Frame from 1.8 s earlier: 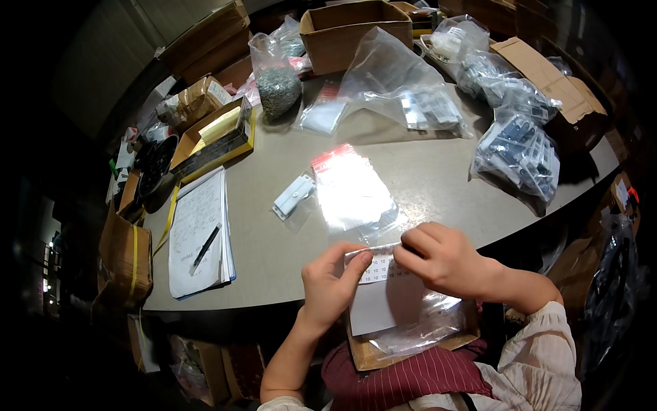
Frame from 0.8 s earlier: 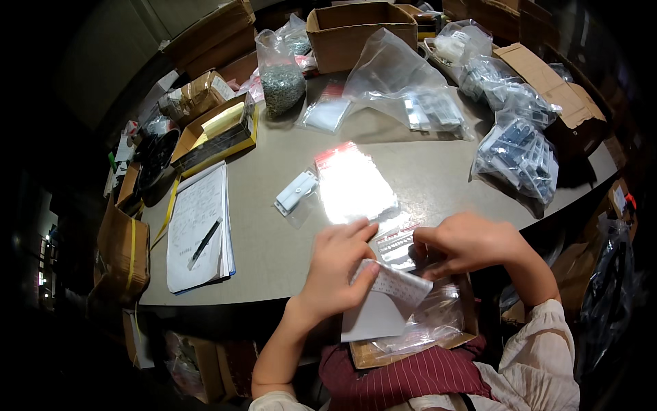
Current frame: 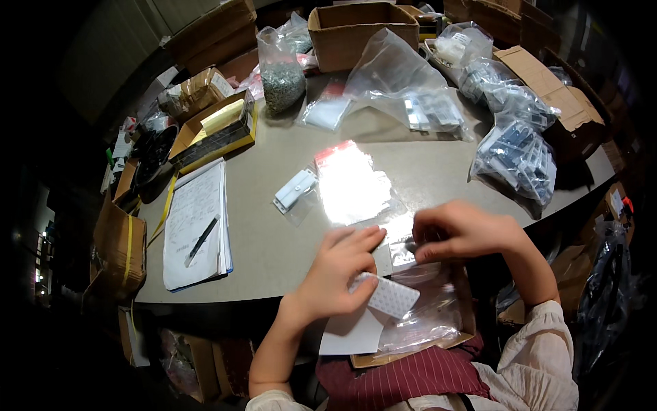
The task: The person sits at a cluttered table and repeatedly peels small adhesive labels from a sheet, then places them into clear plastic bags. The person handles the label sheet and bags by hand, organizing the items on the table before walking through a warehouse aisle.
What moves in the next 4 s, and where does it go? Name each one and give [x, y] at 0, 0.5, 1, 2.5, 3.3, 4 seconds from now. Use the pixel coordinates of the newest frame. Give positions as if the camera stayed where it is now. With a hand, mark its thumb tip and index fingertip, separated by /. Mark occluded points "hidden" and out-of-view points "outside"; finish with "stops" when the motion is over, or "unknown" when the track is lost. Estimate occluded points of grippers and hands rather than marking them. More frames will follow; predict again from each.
white sheet of number labels: [364, 316] [373, 328] [367, 288] [405, 301] [396, 315] [387, 295]
clear zip bag: hidden [394, 237] [429, 278] hidden hidden hidden
left hand: [371, 281]/[366, 274] [375, 304]/[372, 298] [339, 270]/[340, 265] [380, 274]/[372, 268] [378, 302]/[375, 294] [373, 270]/[371, 265]
right hand: [421, 257]/[420, 235] [403, 229]/[392, 210] [431, 265]/[423, 248] [413, 225]/[427, 211] [414, 226]/[416, 209] [418, 278]/[415, 262]

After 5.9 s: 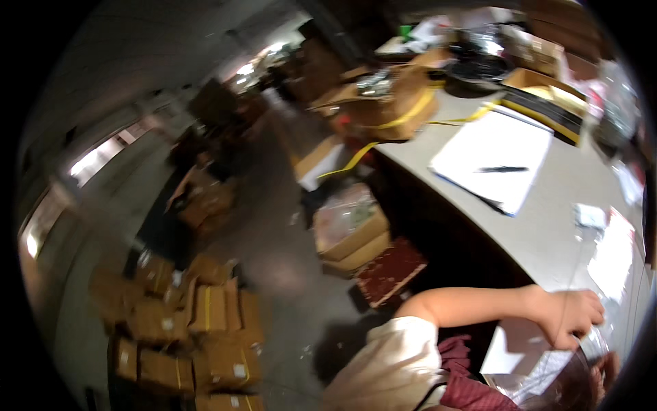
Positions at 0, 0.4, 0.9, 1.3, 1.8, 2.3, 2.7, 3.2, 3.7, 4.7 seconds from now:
white sheet of number labels: [524, 354] [533, 356] [546, 342] [526, 361] [557, 354] [560, 345] [556, 351] [555, 351] [557, 350] [548, 352]
clear zip bag: hidden hidden hidden [608, 309] [593, 329] [595, 339] hidden hidden hidden hidden
clear zip bag: hidden hidden hidden hidden hidden hidden [596, 330] [584, 365] hidden hidden
left hand: [567, 346]/[573, 339] [563, 349]/[571, 342] [577, 325]/[581, 314] [559, 354]/[562, 348] [572, 326]/[572, 323] [577, 312]/[577, 314] [574, 318]/[572, 318] [574, 323]/[572, 322] [585, 317]/[581, 320] [579, 323]/[579, 321]
right hand: [598, 360]/[605, 353] [600, 358]/[604, 356] [598, 336]/[612, 329] [610, 329]/[617, 320] [591, 350]/[610, 329] [597, 362]/[601, 348] [592, 349]/[603, 337] [587, 357]/[598, 344] [582, 347]/[592, 333] [585, 363]/[601, 352]

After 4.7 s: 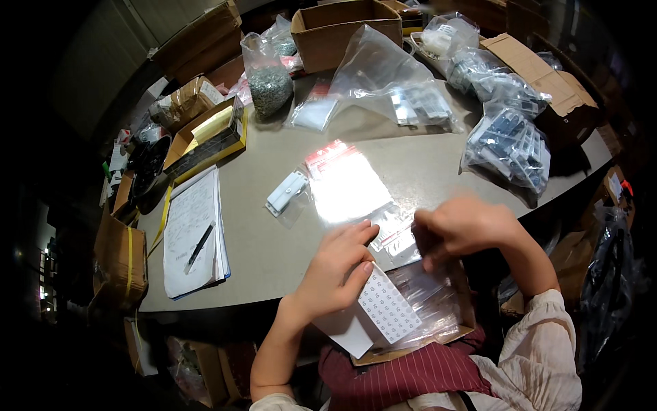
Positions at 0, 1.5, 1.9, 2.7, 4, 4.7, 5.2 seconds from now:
white sheet of number labels: [370, 312] [372, 283] [366, 278] [337, 280] [379, 278] [375, 284] [370, 295]
left hand: [368, 266]/[367, 264] [343, 258]/[339, 246] [336, 252]/[333, 243] [296, 265]/[292, 256] [352, 256]/[343, 257] [354, 257]/[349, 250] [349, 257]/[347, 254]
right hand: [427, 261]/[434, 234] [403, 248]/[396, 231] [416, 239]/[402, 222] [436, 238]/[438, 179] [402, 262]/[392, 235] [409, 238]/[398, 228] [400, 245]/[392, 236]

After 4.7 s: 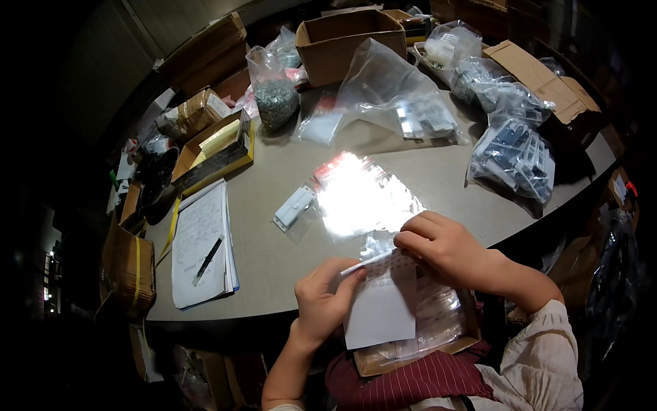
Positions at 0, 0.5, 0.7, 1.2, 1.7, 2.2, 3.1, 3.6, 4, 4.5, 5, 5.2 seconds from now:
white sheet of number labels: [382, 298] [376, 308] [375, 310] [353, 319] [367, 303] [371, 338] [370, 333] [381, 320] [371, 348] [385, 312] [379, 311] [379, 309]
clear zip bag: [378, 247] [378, 247] [378, 247] [378, 252] [393, 250] hidden hidden hidden hidden hidden hidden hidden
clear zip bag: hidden hidden hidden hidden hidden hidden hidden [398, 230] [419, 250] hidden hidden hidden
left hand: [361, 272]/[356, 265] [356, 272]/[354, 268] [354, 273]/[352, 270] [334, 289]/[335, 282] [349, 282]/[348, 269] [390, 314]/[387, 305] [380, 307]/[377, 299] [398, 292]/[397, 274] [384, 327]/[382, 322] [373, 290]/[370, 284] [374, 281]/[369, 279] [376, 278]/[370, 276]
right hand: [415, 253]/[404, 243] [407, 259]/[398, 251] [401, 259]/[396, 249] [391, 236]/[394, 229] [419, 261]/[412, 218] [418, 241]/[414, 230] [416, 259]/[420, 241] [392, 204]/[377, 185] [433, 252]/[424, 219] [435, 285]/[433, 268] [423, 286]/[409, 266] [412, 275]/[407, 266]

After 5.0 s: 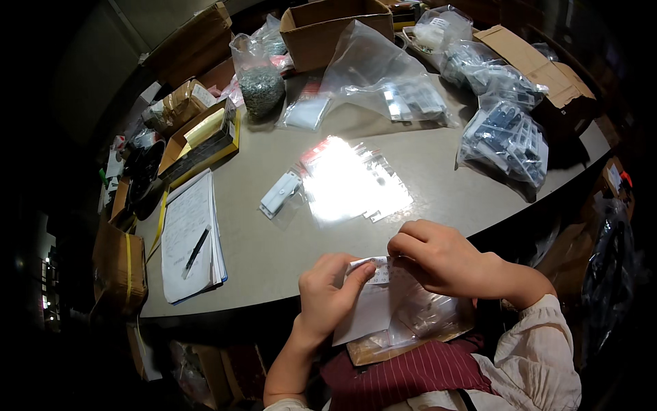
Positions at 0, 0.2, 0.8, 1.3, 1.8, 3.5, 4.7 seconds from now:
white sheet of number labels: [370, 298] [369, 296] [368, 291] [365, 285] [362, 309] hidden [384, 284]
clear zip bag: [388, 196] [388, 196] [388, 196] [394, 202] [405, 242] hidden hidden
left hand: [364, 267]/[359, 264] [365, 263]/[359, 261] [361, 258]/[357, 253] [351, 258]/[349, 253] [377, 281]/[371, 271] [348, 279]/[347, 260] [370, 258]/[376, 255]
right hand: [414, 271]/[399, 251] [402, 259]/[397, 251] [405, 264]/[395, 260] [389, 187]/[399, 166] [382, 192]/[382, 182] [392, 275]/[393, 260] [368, 173]/[365, 164]

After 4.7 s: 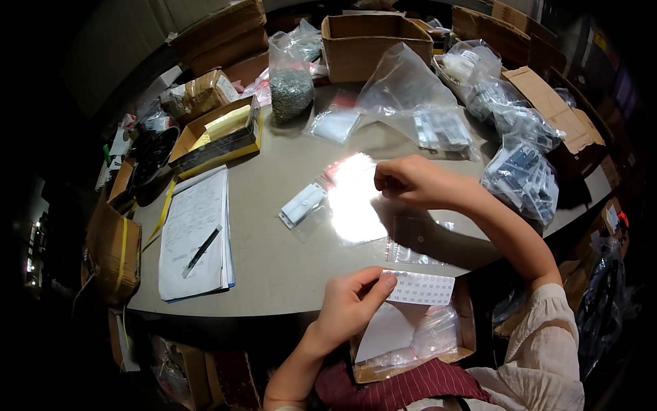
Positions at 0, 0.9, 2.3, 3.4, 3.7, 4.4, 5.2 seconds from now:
white sheet of number labels: [400, 306] [368, 316] [389, 305] [360, 317] [402, 315] [403, 310] [363, 313]
clear zip bag: [421, 241] [435, 313] hidden hidden hidden hidden hidden
clear zip bag: hidden hidden [407, 208] [415, 271] hidden hidden hidden
left hand: [391, 281]/[394, 278] [331, 291]/[342, 281] [371, 271]/[371, 273] [314, 283]/[322, 283] [385, 288]/[385, 285] [388, 278]/[389, 278] [308, 281]/[317, 279]
right hand: [392, 196]/[390, 186] [474, 305]/[457, 302] [414, 204]/[426, 186] [450, 314]/[446, 293] [431, 295]/[432, 279] [416, 210]/[421, 202] [462, 333]/[454, 317]

